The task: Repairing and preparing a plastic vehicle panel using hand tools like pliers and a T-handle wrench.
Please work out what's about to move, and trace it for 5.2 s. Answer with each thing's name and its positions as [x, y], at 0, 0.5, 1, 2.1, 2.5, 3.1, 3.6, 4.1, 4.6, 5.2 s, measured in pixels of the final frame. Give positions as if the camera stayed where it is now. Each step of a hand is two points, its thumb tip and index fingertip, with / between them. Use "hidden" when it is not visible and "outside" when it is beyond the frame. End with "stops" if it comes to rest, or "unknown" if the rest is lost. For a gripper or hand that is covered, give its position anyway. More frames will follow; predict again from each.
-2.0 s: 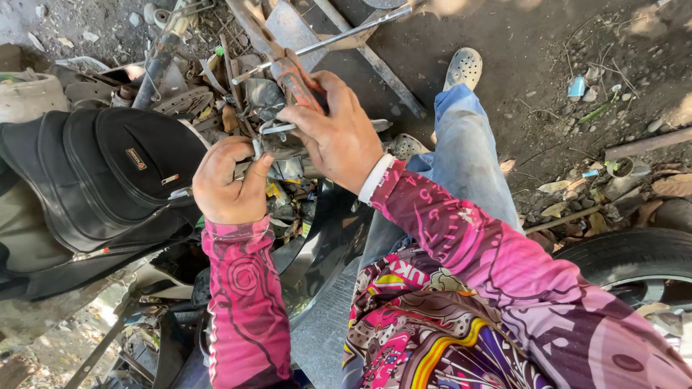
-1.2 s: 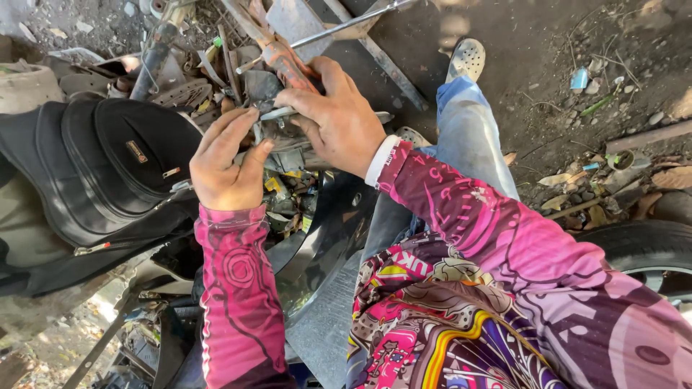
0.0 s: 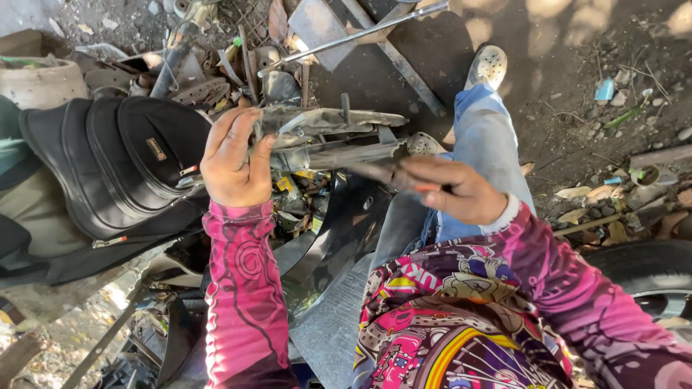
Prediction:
orange-handled long-nose pliers: [391, 176] [366, 166] [364, 154] [357, 153] [356, 151] stops
left hand: [268, 136]/[256, 112] [278, 142]/[263, 118] [280, 144]/[267, 120] [277, 146]/[262, 121] [278, 144]/[262, 122] [278, 142]/[264, 119] [278, 139]/[264, 114] stops
right hand: [426, 196]/[414, 178] [393, 176]/[376, 156] [386, 166]/[373, 147] [379, 163]/[362, 147] [377, 161]/[360, 148] [375, 160]/[360, 147] [375, 163]/[360, 145] [378, 167]/[365, 145] [376, 169]/[365, 146] [373, 170]/[362, 145]

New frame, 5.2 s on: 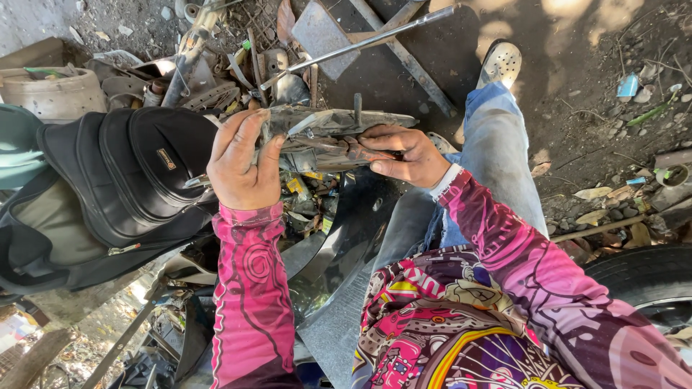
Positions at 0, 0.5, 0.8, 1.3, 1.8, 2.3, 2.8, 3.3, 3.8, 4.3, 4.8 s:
right hand: [377, 169]/[365, 145] [381, 167]/[367, 145] [380, 169]/[367, 146] [381, 166]/[365, 146] [381, 163]/[364, 146] [376, 164]/[361, 146] [375, 171]/[390, 155] [381, 171]/[394, 162] [376, 169]/[395, 161] [370, 170]/[393, 165] [366, 168]/[366, 151]

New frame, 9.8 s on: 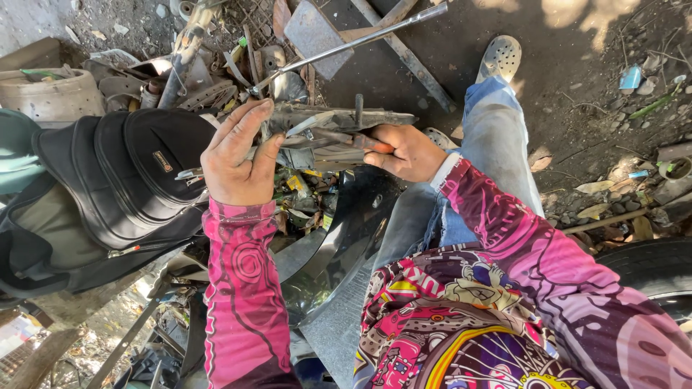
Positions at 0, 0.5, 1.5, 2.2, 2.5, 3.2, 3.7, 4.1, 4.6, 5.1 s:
orange-handled long-nose pliers: [361, 142] [357, 142] [348, 197] [302, 205] [304, 204] [298, 210] [327, 208] [421, 183] [437, 189] [450, 181]
dusty gray plastic vehicle panel: [324, 133] [324, 134] [295, 173] [303, 172] [305, 171] [307, 174] [296, 179] [287, 188] [289, 191] [292, 192]
left hand: [279, 137]/[265, 104] [278, 138]/[266, 104] [266, 156]/[251, 131] [272, 153]/[257, 128] [273, 153]/[259, 127] [274, 155]/[259, 131] [266, 154]/[249, 130] [264, 157]/[251, 134] [264, 163]/[250, 141] [262, 167]/[244, 146]
right hand: [369, 162]/[372, 148] [365, 161]/[366, 143] [352, 220]/[356, 227] [305, 220]/[297, 226] [309, 219]/[303, 221] [298, 223]/[294, 233] [337, 222]/[334, 231] [435, 203]/[439, 215] [441, 219]/[459, 212] [457, 212]/[469, 207]

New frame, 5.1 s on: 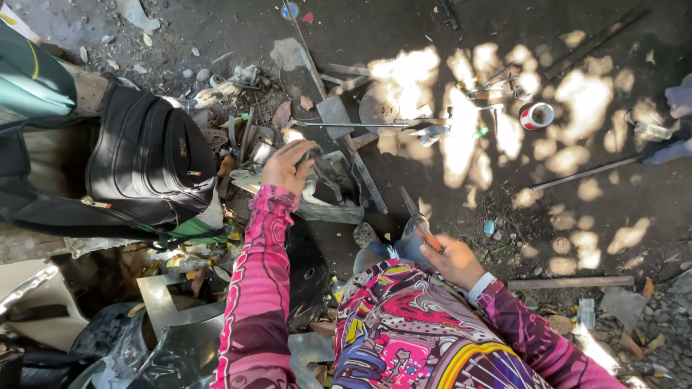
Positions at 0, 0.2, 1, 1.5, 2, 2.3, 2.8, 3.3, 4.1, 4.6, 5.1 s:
orange-handled long-nose pliers: [422, 228] [402, 230] [407, 239] [355, 259] [339, 278] [348, 260] [369, 219] [362, 221] [337, 249] [328, 254] [324, 262]
dusty gray plastic vehicle panel: [324, 188] [324, 185] [328, 207] [289, 261] [289, 262] [289, 251] [306, 218] [313, 220] [297, 231] [294, 234] [298, 230]
left hand: [312, 163]/[311, 143] [312, 164]/[311, 145] [322, 198]/[324, 179] [332, 322]/[337, 295] [333, 324]/[338, 299] [337, 305]/[344, 282] [341, 258]/[350, 246] [337, 259]/[338, 246] [321, 282]/[308, 263] [325, 294]/[289, 268] [317, 291]/[289, 271]
right hand: [424, 250]/[430, 252] [410, 248]/[404, 237] [420, 268]/[415, 258] [370, 285]/[360, 264] [357, 300]/[342, 285] [360, 283]/[348, 270] [369, 256]/[364, 245] [365, 258]/[360, 249] [340, 290]/[338, 268] [324, 295]/[325, 269] [327, 294]/[322, 276]

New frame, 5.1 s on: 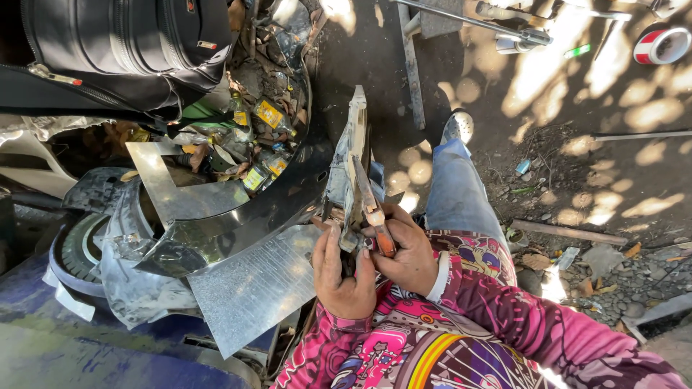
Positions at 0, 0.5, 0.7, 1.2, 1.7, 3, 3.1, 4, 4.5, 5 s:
orange-handled long-nose pliers: [373, 214] [386, 228] [382, 216] [370, 219] [352, 233] [439, 213] [432, 206] [400, 146] [388, 137] [387, 138]
dusty gray plastic vehicle panel: [348, 168] [334, 177] [315, 182] [282, 179] [305, 187] [415, 154] [417, 151] [472, 108] [469, 103] [474, 108]
left hand: [363, 252]/[335, 226] [339, 260]/[314, 239] [317, 253]/[287, 231] [282, 243]/[259, 214] [283, 257]/[258, 231] [350, 193]/[354, 166] [350, 191]/[355, 164] [378, 150]/[381, 100] [371, 145]/[372, 90] [375, 159]/[387, 103]
right hand: [370, 252]/[369, 232] [399, 266]/[384, 234] [402, 248]/[385, 219] [386, 246]/[371, 219] [402, 256]/[387, 228] [446, 242]/[449, 220] [442, 233]/[450, 213] [401, 155]/[416, 145] [393, 148]/[400, 131] [395, 147]/[405, 144]

